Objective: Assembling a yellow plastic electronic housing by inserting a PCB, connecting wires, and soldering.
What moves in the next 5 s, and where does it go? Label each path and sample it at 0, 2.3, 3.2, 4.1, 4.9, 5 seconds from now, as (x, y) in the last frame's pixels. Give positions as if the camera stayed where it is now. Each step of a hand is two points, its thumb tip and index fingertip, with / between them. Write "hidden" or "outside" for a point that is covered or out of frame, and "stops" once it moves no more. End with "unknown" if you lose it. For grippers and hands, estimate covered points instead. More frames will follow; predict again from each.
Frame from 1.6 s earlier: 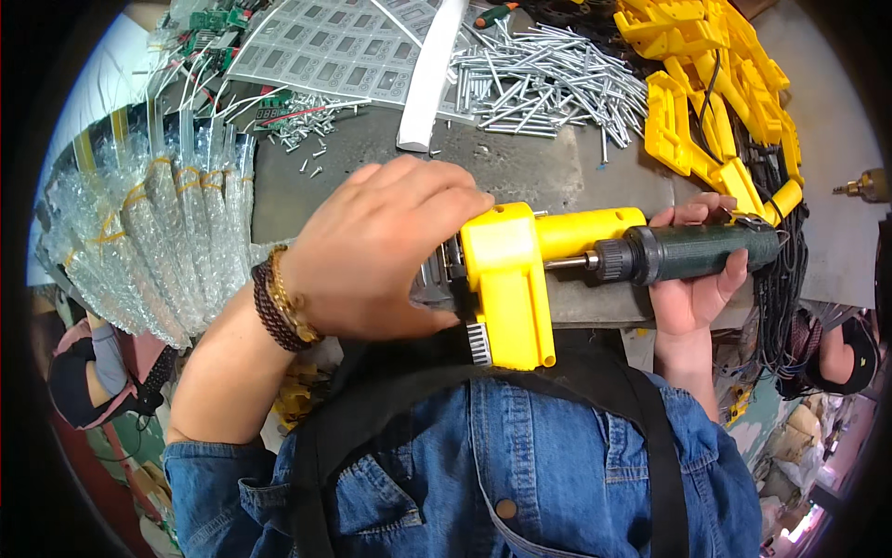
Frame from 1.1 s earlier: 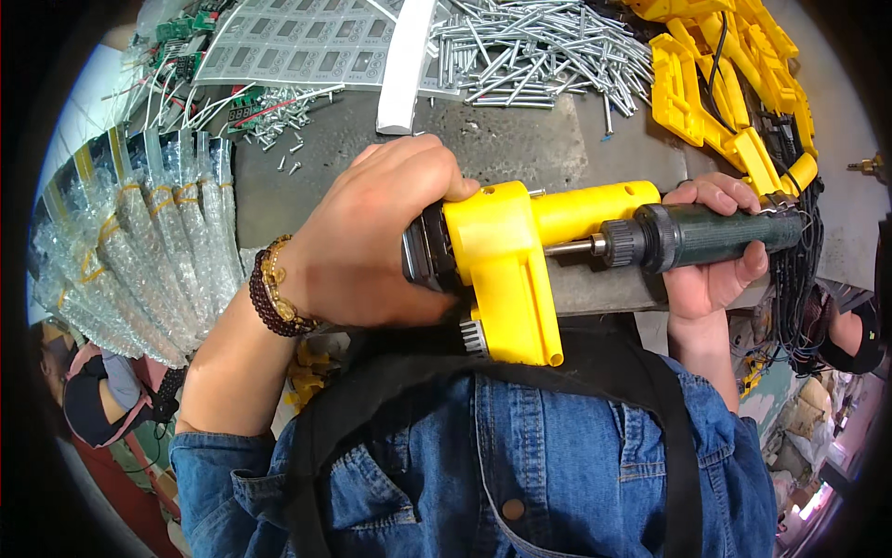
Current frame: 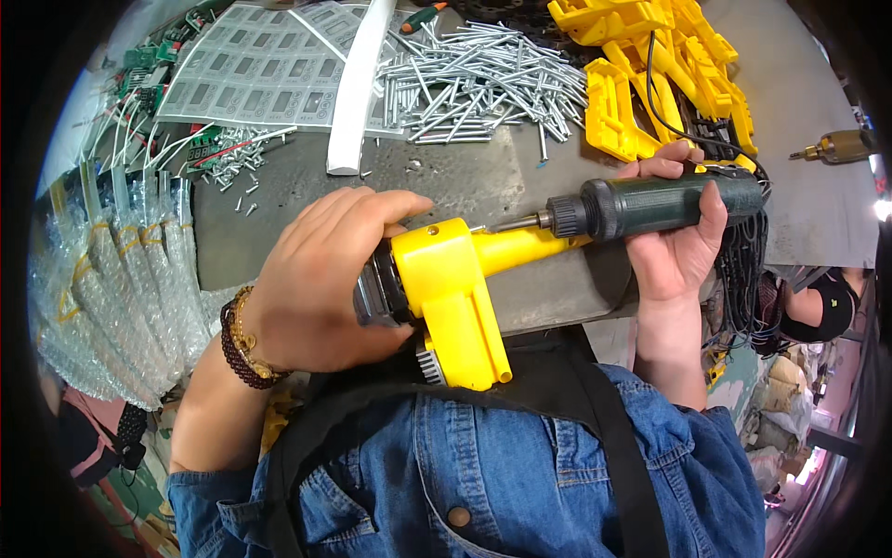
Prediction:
dark green electric screwdriver: (648, 205) (761, 174) stops
gold pneumatic screwdriver: (842, 146) (838, 150) (627, 266) (641, 254) (649, 252) (650, 252)
left hand: (393, 313)/(423, 207) (383, 330)/(369, 240) (374, 332)/(380, 246) (381, 331)/(376, 246) (381, 328)/(382, 226) (381, 328)/(381, 225)
right hand: (719, 196)/(702, 152) (873, 190)/(864, 169) (727, 220)/(709, 245) (726, 209)/(716, 234) stops

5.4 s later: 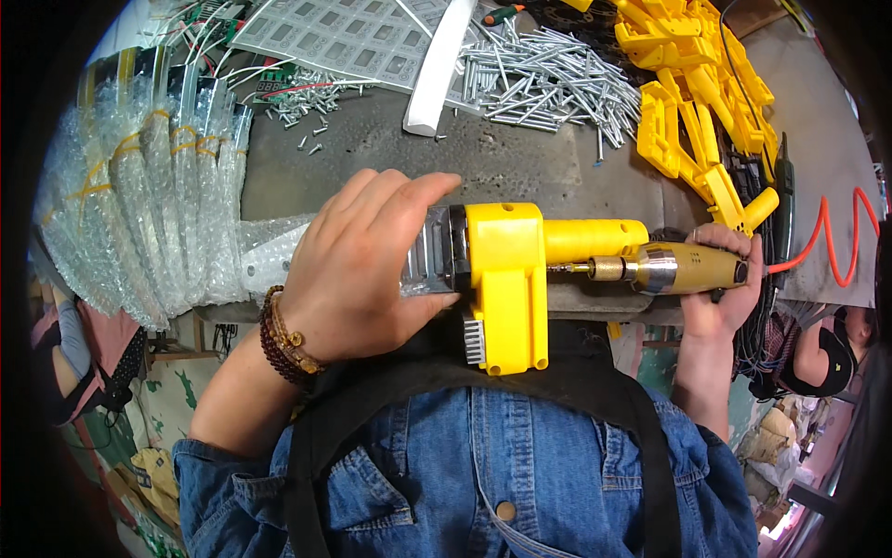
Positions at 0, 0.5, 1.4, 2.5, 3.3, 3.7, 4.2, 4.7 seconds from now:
assembled yellow tool with wrapped blade and cord: (505, 259) (504, 261) (491, 256) (506, 254) (495, 253) (486, 237) (470, 220) (477, 222)
gold pneumatic screwdriver: (677, 268) (683, 273) (669, 224) (680, 221) (709, 224) (883, 273) (871, 244) (871, 244)
left hand: (425, 288)/(454, 180) (421, 290)/(451, 180) (423, 288)/(455, 185) (429, 293)/(460, 183) (427, 292)/(441, 185) (406, 278)/(423, 210) (402, 296)/(416, 188) (419, 299)/(422, 190)
right hand: (755, 238)/(741, 254) (771, 244)/(752, 255) (760, 192)/(744, 211) (755, 185)/(745, 209) (813, 211)/(792, 210) unknown

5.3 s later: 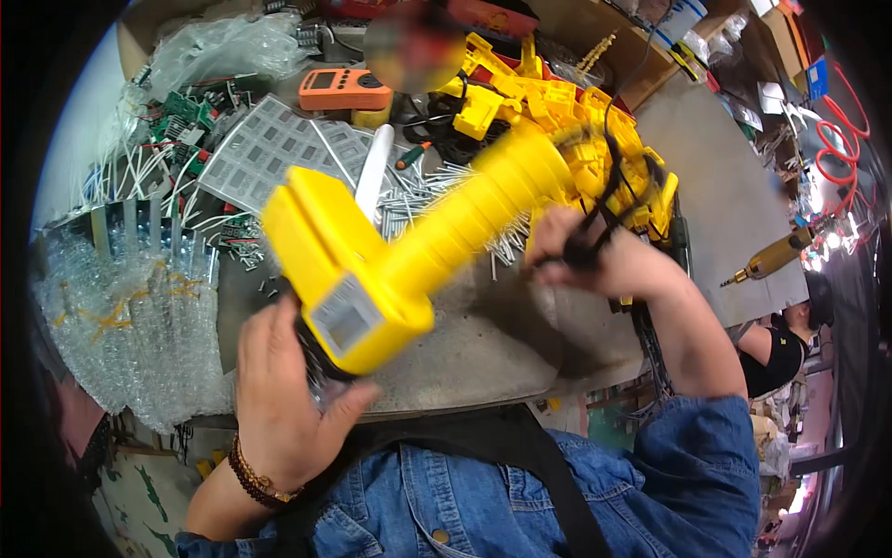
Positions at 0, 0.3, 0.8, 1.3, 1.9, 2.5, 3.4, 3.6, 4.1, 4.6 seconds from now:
assembled yellow tool with wrapped blade and cord: (365, 286) (277, 220) (360, 198) (394, 156) (420, 117) (365, 157) (333, 217) (322, 219) (327, 230) (336, 227)
left hand: (362, 392)/(294, 292) (315, 324)/(234, 259) (336, 336)/(311, 279) (334, 310)/(308, 279) (310, 299)/(338, 263) (306, 281)/(307, 254) (289, 294)/(273, 261) (343, 305)/(312, 231) (341, 296)/(303, 217) (364, 337)/(315, 240)
right hand: (539, 280)/(533, 260) (366, 69)/(379, 69) (373, 55)/(388, 52) (382, 45)/(407, 44) (385, 47)/(408, 44) (370, 62)/(386, 55) (368, 58)/(380, 54) (363, 57)/(375, 58) (404, 36)/(393, 40) (422, 38)/(420, 40)

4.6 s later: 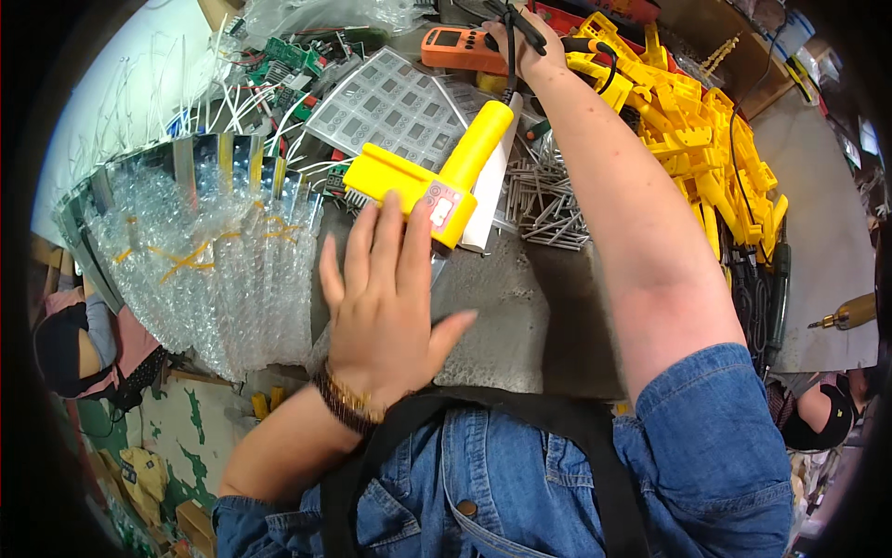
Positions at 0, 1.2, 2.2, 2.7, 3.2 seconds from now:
assembled yellow tool with wrapped blade and cord: (432, 195) (424, 285) (272, 414) hidden hidden
left hand: (454, 313)/(414, 208) (395, 412)/(364, 316) (224, 384)/(237, 392) (350, 418)/(343, 408) (324, 409)/(330, 401)
right hand: (518, 10)/(516, 12) outside (467, 494)/(445, 467) (492, 519)/(398, 497) (625, 472)/(587, 447)

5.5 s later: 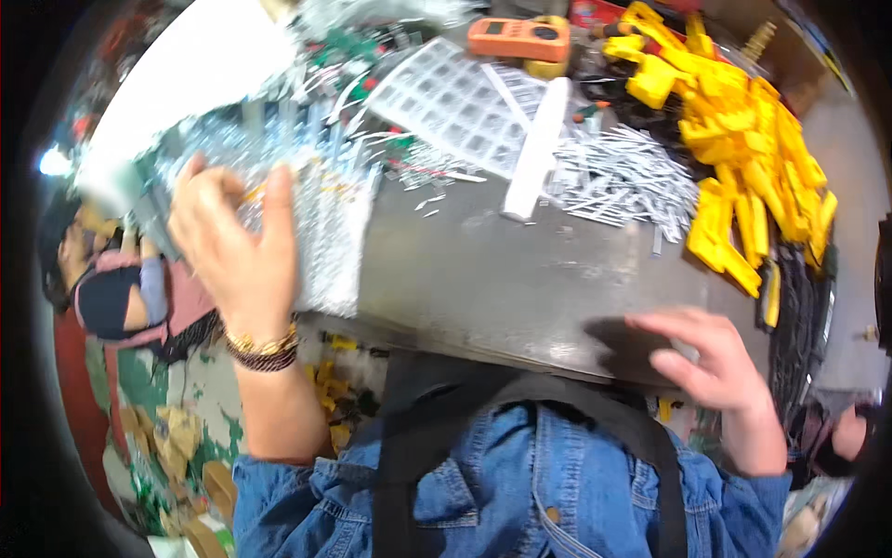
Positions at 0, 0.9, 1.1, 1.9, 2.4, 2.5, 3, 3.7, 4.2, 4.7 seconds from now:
yellow housing half with display window: (815, 226) (815, 226) (815, 226) (815, 226) (814, 206) (761, 155) (645, 202) (637, 203) (639, 141) (640, 251)
yellow open housing half: (712, 237) (712, 237) (712, 237) (712, 237) (712, 237) (712, 237) (712, 237) (727, 198) (718, 195) (718, 195)
bubble-wrapped metal blade with white wires: hidden (447, 295) (452, 296) (463, 295) (466, 300) (503, 305) (535, 320) stops
black plastic collar: hidden (665, 174) (636, 293) (560, 326) (566, 319) (576, 313) (575, 322) stops
long silver screw: hidden hidden hidden hidden hidden hidden hidden hidden (720, 234) (722, 258)
left hand: (276, 177)/(231, 192) (560, 328)/(558, 303) (587, 324)/(575, 311) (556, 343)/(584, 288) (554, 347)/(585, 278) (554, 340)/(581, 275) (590, 186)/(611, 194) (560, 210)/(565, 184) (553, 186)/(543, 166) (568, 292)/(555, 252)
right hand: (654, 363)/(638, 321) (678, 183)/(673, 190) (658, 304)/(645, 308) (745, 204)/(746, 201) (757, 189)/(763, 172) (763, 180)/(770, 161) (636, 284)/(640, 274) (745, 231)/(745, 196) (710, 234)/(727, 244) (719, 272)/(718, 261)

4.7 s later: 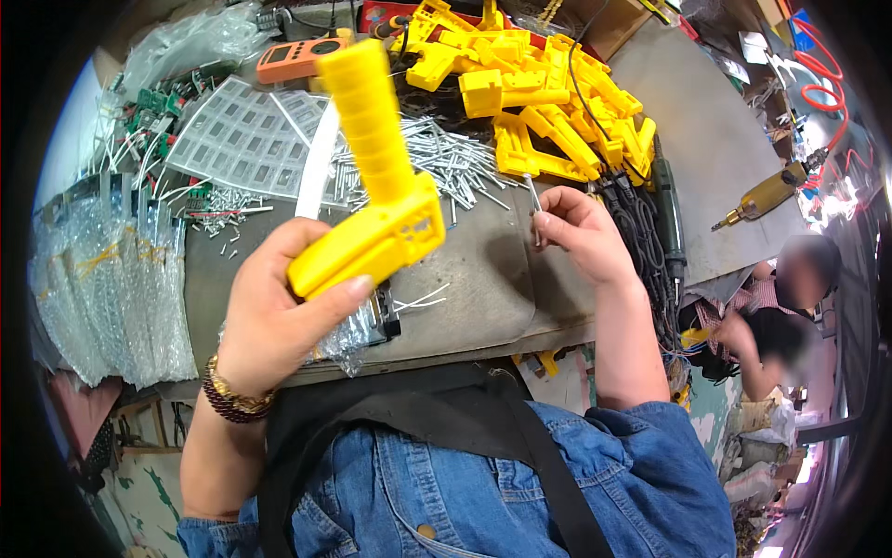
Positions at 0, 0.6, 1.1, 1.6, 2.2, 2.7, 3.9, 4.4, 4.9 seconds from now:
dark green electric screwdriver: (669, 220) (669, 220) (669, 220) (669, 220) (669, 220) (669, 220) (701, 242) (592, 289) (573, 296)
yellow housing half with display window: (390, 216) (384, 301) (350, 247) (375, 259) (404, 272) (461, 272) (451, 288) (440, 291) (444, 289)
bubble-wrapped metal blade with white wires: (341, 332) (341, 332) (341, 332) (341, 332) (341, 332) (279, 326) (303, 318) stops
long silver screw: (535, 209) (450, 318) hidden hidden hidden (418, 286) hidden hidden hidden
long silver screw: hidden hidden hidden (498, 247) (459, 298) (434, 330) (450, 314) hidden hidden
left hand: (364, 285)/(345, 250) (354, 349)/(336, 306) (335, 301)/(319, 259) (353, 300)/(336, 275) (377, 319)/(362, 285) (404, 356)/(396, 267) (439, 324)/(434, 271) (439, 323)/(436, 270) (435, 316)/(435, 269)
right hand: (535, 222)/(532, 214) (500, 285)/(484, 278) (540, 220)/(537, 195) (495, 252)/(500, 228) (471, 305)/(441, 279) (526, 295)/(493, 260) (713, 229)/(687, 195) (639, 271)/(624, 242) (623, 291)/(608, 259)

